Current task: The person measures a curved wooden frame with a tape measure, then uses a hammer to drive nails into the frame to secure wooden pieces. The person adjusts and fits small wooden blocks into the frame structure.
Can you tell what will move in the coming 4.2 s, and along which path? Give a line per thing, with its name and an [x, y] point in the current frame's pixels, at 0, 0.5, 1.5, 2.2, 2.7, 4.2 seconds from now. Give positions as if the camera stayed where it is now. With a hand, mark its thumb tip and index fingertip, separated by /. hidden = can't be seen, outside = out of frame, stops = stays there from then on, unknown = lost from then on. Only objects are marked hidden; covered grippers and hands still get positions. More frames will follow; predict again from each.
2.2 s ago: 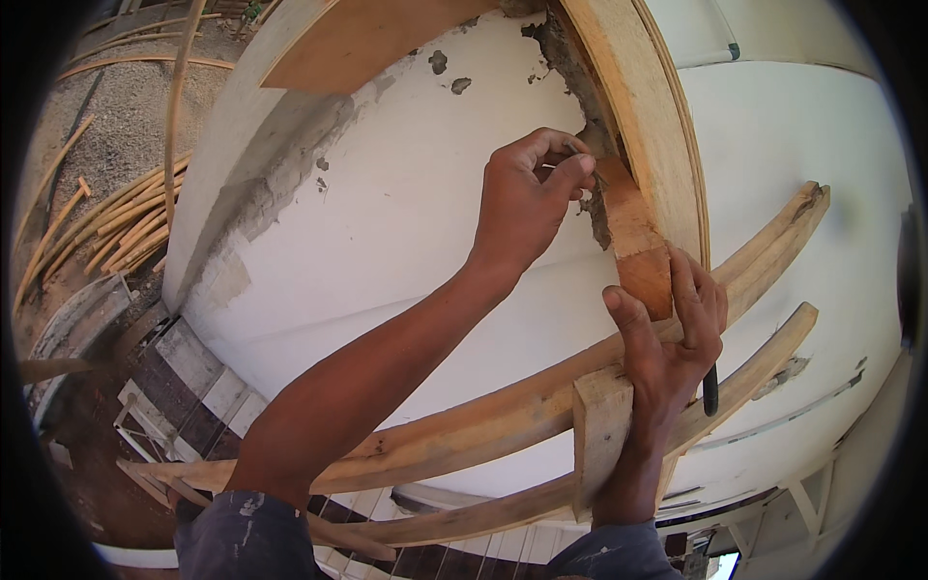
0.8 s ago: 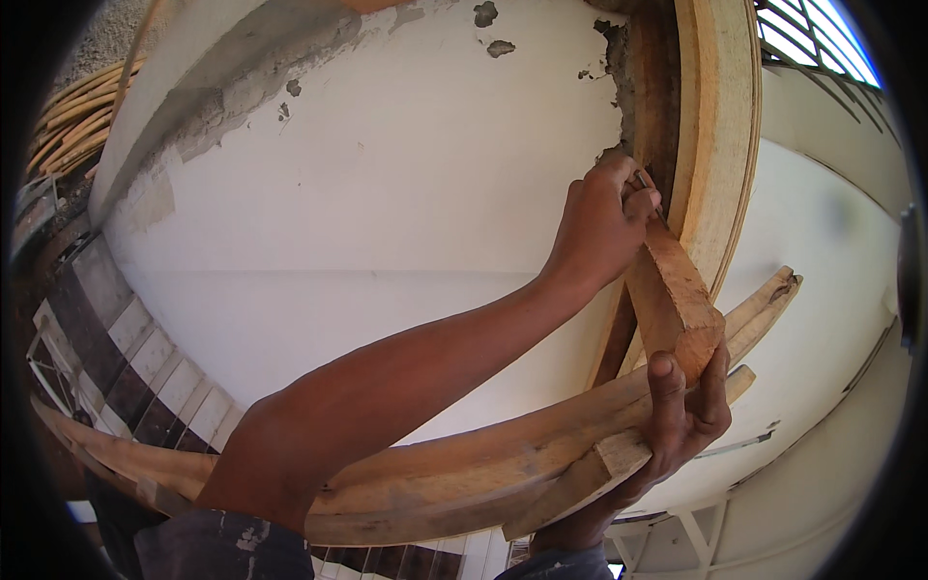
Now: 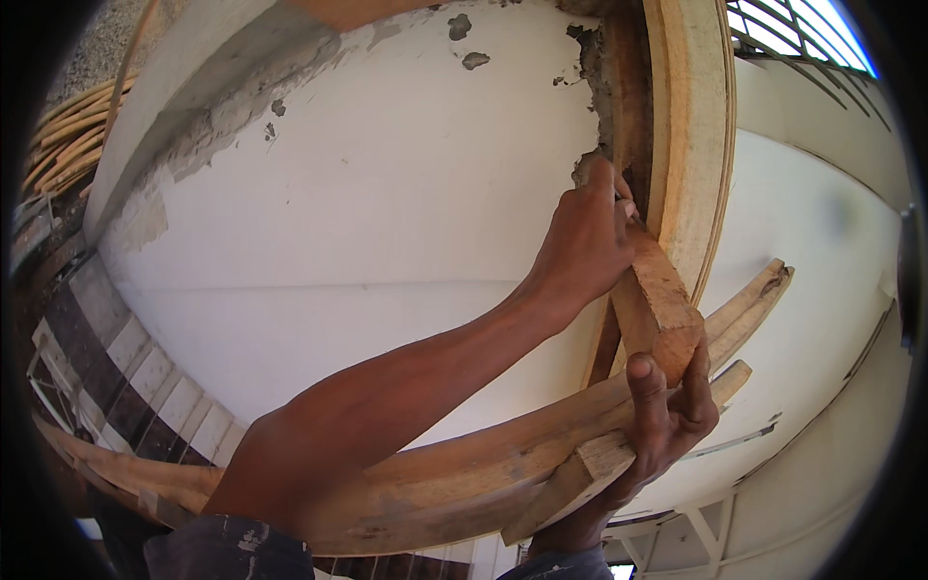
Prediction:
short wooden block: [654, 297] [647, 285] [648, 296] [645, 291] [644, 290] [646, 281]
left hand: [626, 202]/[618, 203] [612, 206]/[602, 212] [644, 230]/[635, 213] [585, 231]/[611, 223] [575, 254]/[619, 224] [570, 282]/[606, 257]
right hand: [629, 357]/[677, 323] [624, 359]/[679, 324] [639, 355]/[677, 321] [642, 356]/[678, 323] [647, 348]/[682, 314] [669, 353]/[702, 321]

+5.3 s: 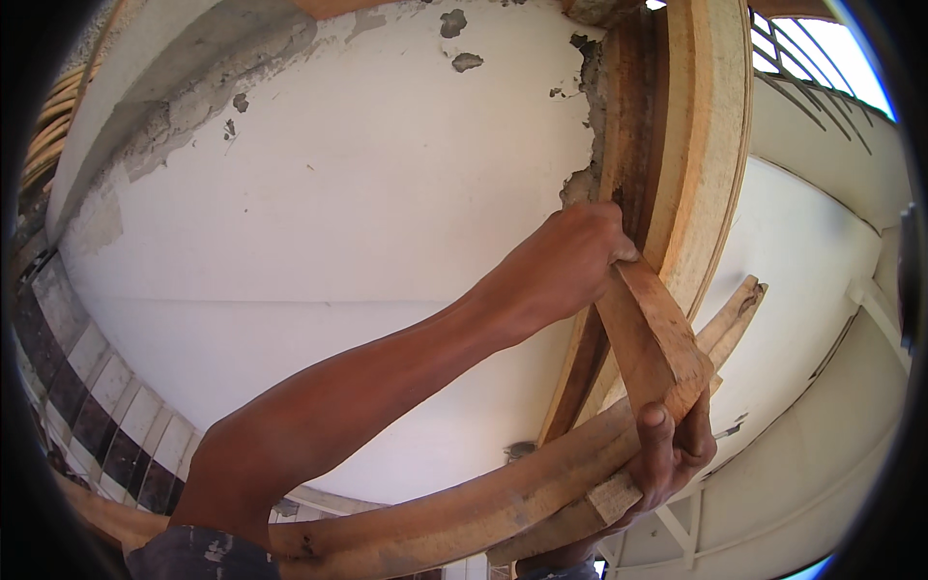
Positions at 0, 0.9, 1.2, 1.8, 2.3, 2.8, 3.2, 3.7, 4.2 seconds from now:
short wooden block: [650, 326] [640, 313] [649, 325] [653, 327] [650, 319] [647, 310] [641, 313] [645, 326] [725, 399]
left hand: [587, 259]/[627, 255] [560, 286]/[598, 274] [592, 261]/[628, 251] [602, 267]/[629, 257] [563, 270]/[610, 251] [562, 297]/[601, 261] [553, 315]/[597, 279] [545, 304]/[587, 276] [555, 327]/[606, 282]
right hand: [655, 402]/[691, 359] [664, 405]/[686, 350] [658, 406]/[681, 353] [667, 405]/[686, 352] [666, 405]/[691, 356] [672, 404]/[694, 361] [674, 399]/[685, 356] [632, 387]/[679, 331] [696, 439]/[751, 378]

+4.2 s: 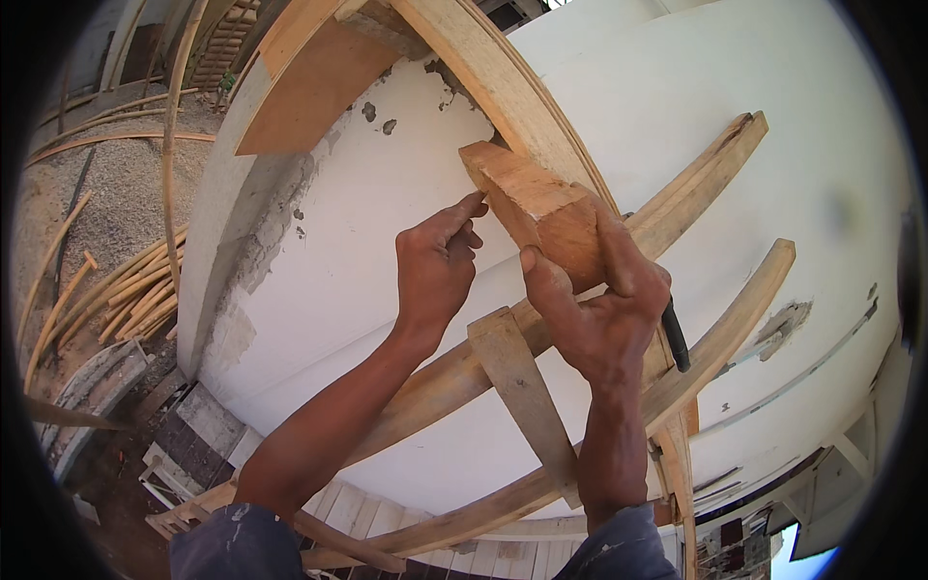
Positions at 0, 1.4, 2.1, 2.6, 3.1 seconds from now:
short wooden block: [534, 207] [540, 413] [546, 412] [544, 408] [538, 404]
left hand: [459, 239]/[480, 195] [593, 358]/[599, 365] [601, 376]/[582, 373] [594, 378]/[578, 374] [591, 378]/[580, 375]
right hand: [530, 253]/[580, 177] [604, 453]/[564, 434] [598, 457]/[564, 441] stops

